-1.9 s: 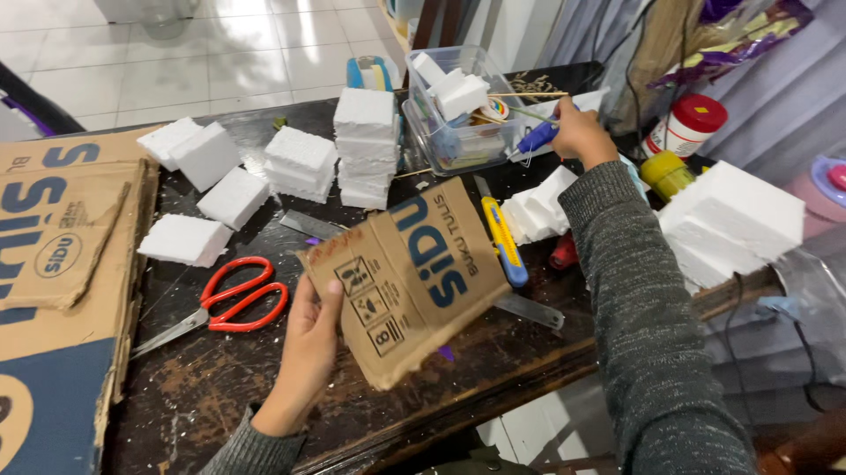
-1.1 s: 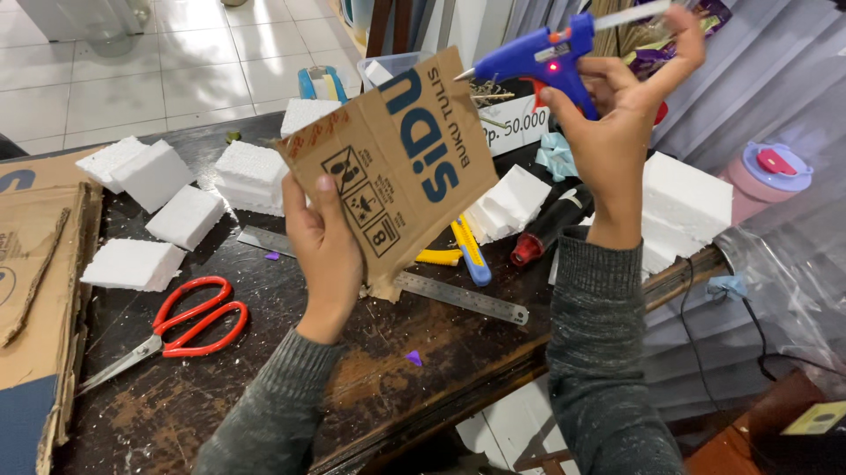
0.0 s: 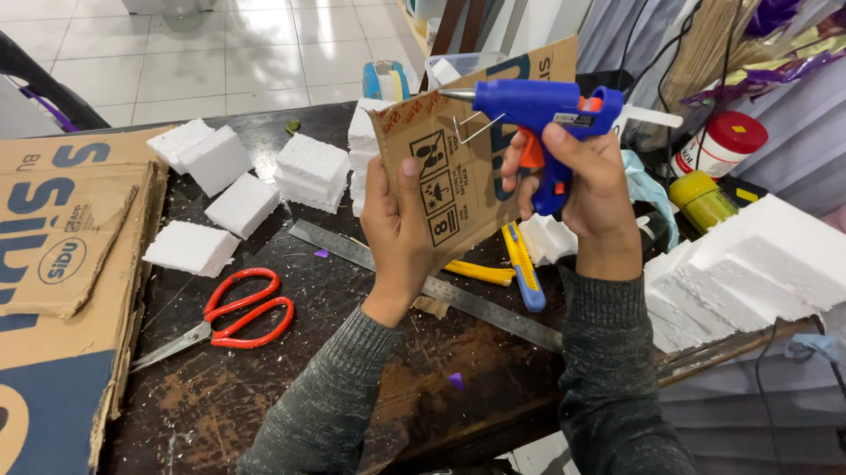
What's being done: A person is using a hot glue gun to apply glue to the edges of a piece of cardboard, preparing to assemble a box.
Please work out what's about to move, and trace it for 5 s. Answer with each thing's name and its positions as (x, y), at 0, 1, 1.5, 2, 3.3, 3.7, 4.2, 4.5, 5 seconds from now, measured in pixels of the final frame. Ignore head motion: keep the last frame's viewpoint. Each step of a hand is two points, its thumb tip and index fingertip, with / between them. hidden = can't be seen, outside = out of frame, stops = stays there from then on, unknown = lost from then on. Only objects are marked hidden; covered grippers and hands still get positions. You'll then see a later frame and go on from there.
small SiDU cardboard piece: (463, 165) (451, 164) (463, 177) (465, 179) (462, 165) (463, 158) (465, 151) (469, 146) (471, 145)
blue hot glue gun: (545, 112) (508, 128) (503, 148) (502, 148) (504, 145) (519, 136) (539, 131) (558, 115) (551, 124)
left hand: (407, 161)/(417, 151) (390, 171)/(393, 142) (399, 175)/(406, 150) (403, 175)/(409, 151) (397, 178)/(404, 150) (396, 177)/(403, 152) (390, 175)/(401, 149) stops
right hand: (545, 129)/(521, 134) (482, 148)/(482, 153) (478, 161)/(487, 178) (485, 162)/(500, 171) (472, 183)/(510, 170) (472, 166)/(517, 161) (493, 154)/(534, 157) (520, 146)/(547, 146) (514, 145)/(554, 143)

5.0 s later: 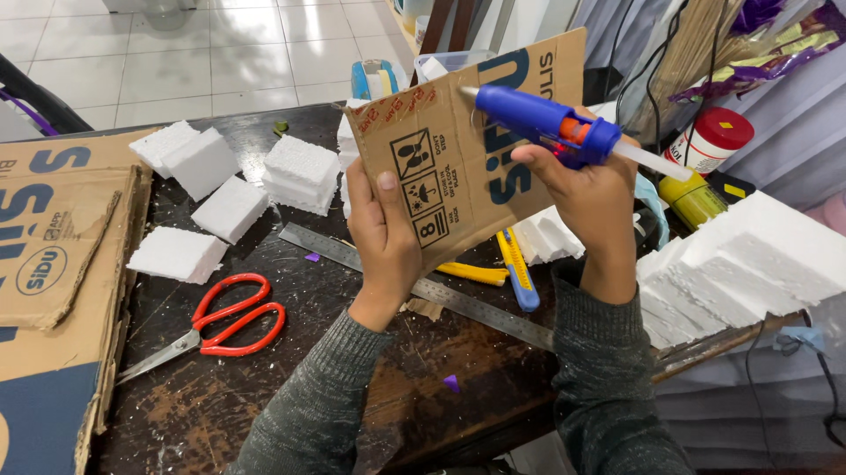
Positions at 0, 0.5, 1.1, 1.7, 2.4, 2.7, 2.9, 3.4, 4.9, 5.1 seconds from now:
small SiDU cardboard piece: (465, 145) (466, 146) (462, 145) (463, 145) (462, 144) (464, 142) (466, 142) (465, 142) (253, 95) (251, 97)
blue hot glue gun: (545, 123) (567, 114) (600, 97) (596, 100) (632, 94) (647, 83) (652, 83) (655, 84) (483, 181) (477, 188)
left hand: (378, 174)/(392, 147) (374, 173)/(389, 143) (376, 176)/(377, 150) (376, 174)/(380, 151) (369, 171)/(376, 153) (369, 171)/(376, 149) (369, 172)/(376, 150) (366, 170)/(373, 146) (132, 150)/(121, 116) (133, 152)/(121, 118)
right hand: (508, 144)/(548, 142) (521, 138)/(558, 155) (575, 116)/(593, 145) (570, 118)/(585, 121) (606, 100)/(624, 124) (618, 99)/(643, 129) (624, 96)/(649, 116) (630, 96)/(653, 115) (506, 192)/(495, 166) (502, 201)/(496, 174)

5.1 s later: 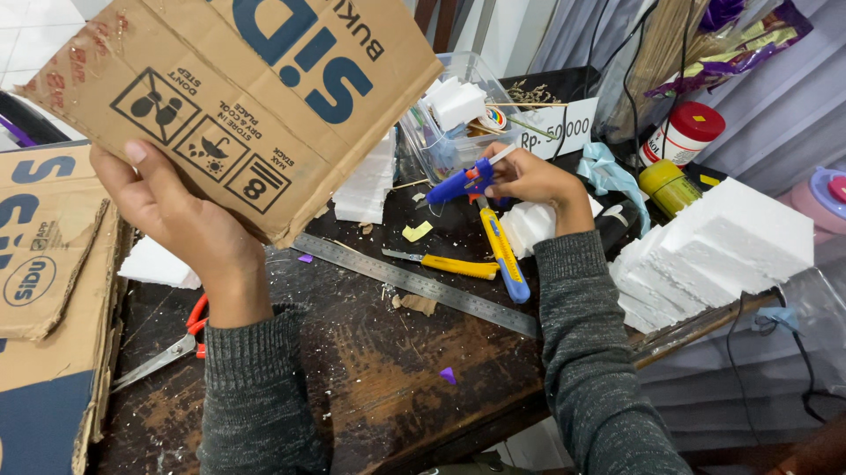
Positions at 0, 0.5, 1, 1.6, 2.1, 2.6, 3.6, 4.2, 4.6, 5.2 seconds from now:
small SiDU cardboard piece: (241, 92) (239, 95) (236, 94) (224, 94) (218, 94) (212, 96) (335, 383) (348, 375) (334, 382) (340, 380)
white styrofoam block: (155, 265) (155, 265) (155, 265) (155, 265) (155, 265) (155, 265) (155, 265) (182, 256) (205, 280) (225, 357)
left hand: (127, 147)/(114, 114) (124, 147)/(111, 114) (119, 145)/(107, 109) (103, 148)/(91, 112) (98, 147)/(83, 110) (87, 152)/(65, 114) (227, 393)/(231, 369) (144, 297)/(167, 236) (201, 336)/(181, 272) (236, 390)/(213, 364)
right hand: (488, 194)/(481, 168) (501, 194)/(501, 161) (496, 182)/(496, 163) (480, 194)/(467, 181) (477, 183)/(460, 177) (481, 186)/(469, 171) (416, 340)/(425, 318) (419, 330)/(434, 313) (375, 396)/(367, 349) outside/(324, 427)

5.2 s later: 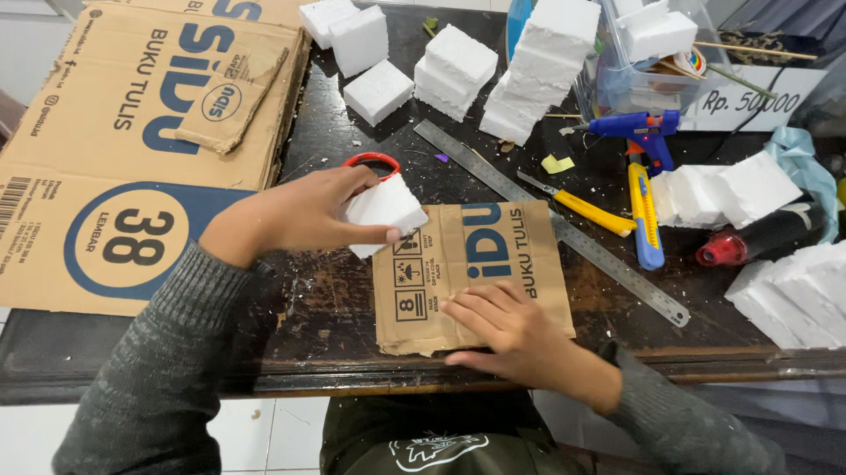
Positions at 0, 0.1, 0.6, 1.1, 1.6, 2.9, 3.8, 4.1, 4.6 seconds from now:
small SiDU cardboard piece: (469, 270) (472, 273) (492, 271) (549, 277) (549, 277) (525, 262) (523, 260) (533, 258) (534, 271)
white styrofoam block: (386, 211) (385, 207) (396, 221) (456, 273) (495, 255) (463, 303) (461, 305) (465, 308) (460, 314)
left hand: (399, 239)/(373, 214) (400, 232)/(376, 187) (414, 237)/(383, 215) (481, 304)/(432, 269) (475, 229)/(459, 239) (437, 271)/(436, 269) (443, 291)/(439, 285) (445, 301)/(459, 274) (455, 372)/(470, 291)
right hand: (444, 361)/(444, 306) (426, 364)/(429, 305) (491, 350)/(471, 323) (523, 339)/(528, 288) (483, 308)/(527, 240) (465, 355)/(488, 296) (460, 354)/(485, 291) (460, 355)/(482, 292) (493, 407)/(475, 315)

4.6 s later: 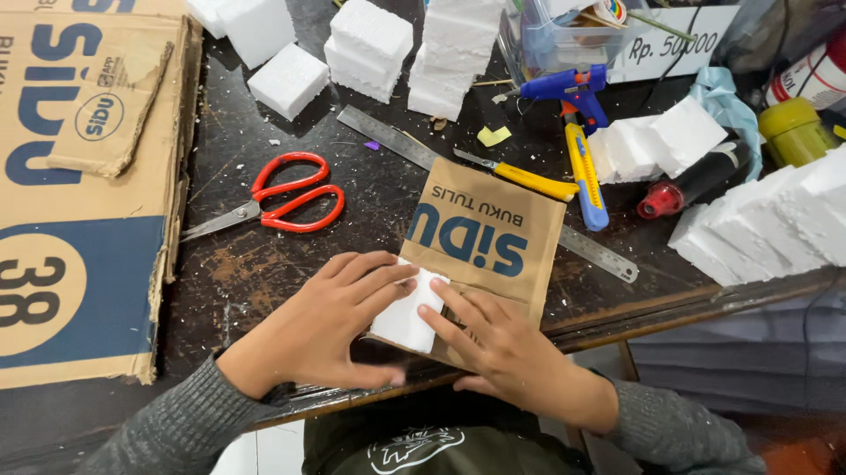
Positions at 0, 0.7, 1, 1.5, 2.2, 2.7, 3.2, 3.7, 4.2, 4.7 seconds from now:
small SiDU cardboard piece: (476, 257) (480, 253) (487, 235) (500, 213) (496, 242) (291, 195) (330, 197) (370, 209) (389, 234) (385, 272)
white styrofoam block: (408, 313) (417, 300) (427, 269) (436, 225) (438, 224) (363, 270) (378, 274) (383, 276) (376, 300) (367, 310)
left hand: (408, 379)/(413, 289) (393, 315)/(423, 272) (405, 295)/(428, 248) (416, 261)/(422, 230) (403, 262)/(371, 212) (403, 311)/(385, 249) (385, 306)/(309, 194) (392, 317)/(345, 221) (392, 340)/(350, 256) (398, 337)/(355, 274)
right hand: (459, 396)/(424, 311) (466, 357)/(437, 289) (489, 321)/(443, 255) (431, 254)/(438, 225) (436, 248)/(440, 225) (391, 321)/(374, 246) (405, 297)/(391, 238) (407, 293)/(452, 160) (421, 244)/(491, 167) (409, 329)/(400, 252)

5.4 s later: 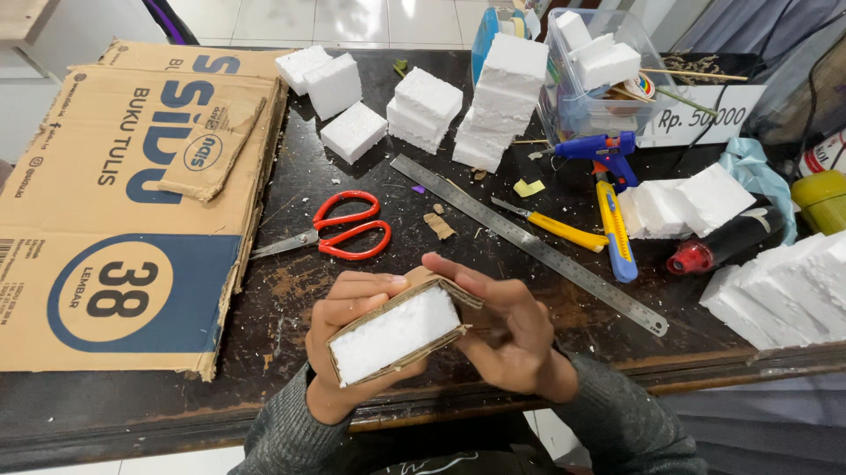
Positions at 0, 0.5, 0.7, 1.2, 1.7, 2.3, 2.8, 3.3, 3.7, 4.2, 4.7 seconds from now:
small SiDU cardboard piece: (412, 284) (415, 281) (415, 270) (415, 263) (402, 248) (440, 302) (443, 311) (446, 308) (445, 303) (438, 294) (448, 291)
white styrofoam block: (395, 334) (403, 342) (413, 344) (422, 332) (422, 316) (434, 282) (440, 248) (428, 257) (437, 260) (428, 230) (406, 259)
left hand: (431, 359)/(378, 303) (397, 344)/(390, 305) (408, 345)/(400, 303) (423, 340)/(409, 305) (434, 322)/(424, 283) (451, 317)/(426, 257) (457, 278)/(440, 269) (443, 296)/(401, 279) (453, 289)/(413, 291) (429, 258)/(411, 239) (427, 290)/(431, 238)
right hand: (450, 329)/(460, 285) (455, 330)/(465, 302) (463, 328)/(480, 309) (456, 341)/(478, 314) (447, 312)/(471, 302) (479, 297)/(502, 252) (475, 262)/(457, 246) (471, 272)/(454, 251) (479, 274)/(451, 259) (471, 261)/(522, 183) (495, 279)/(486, 252)

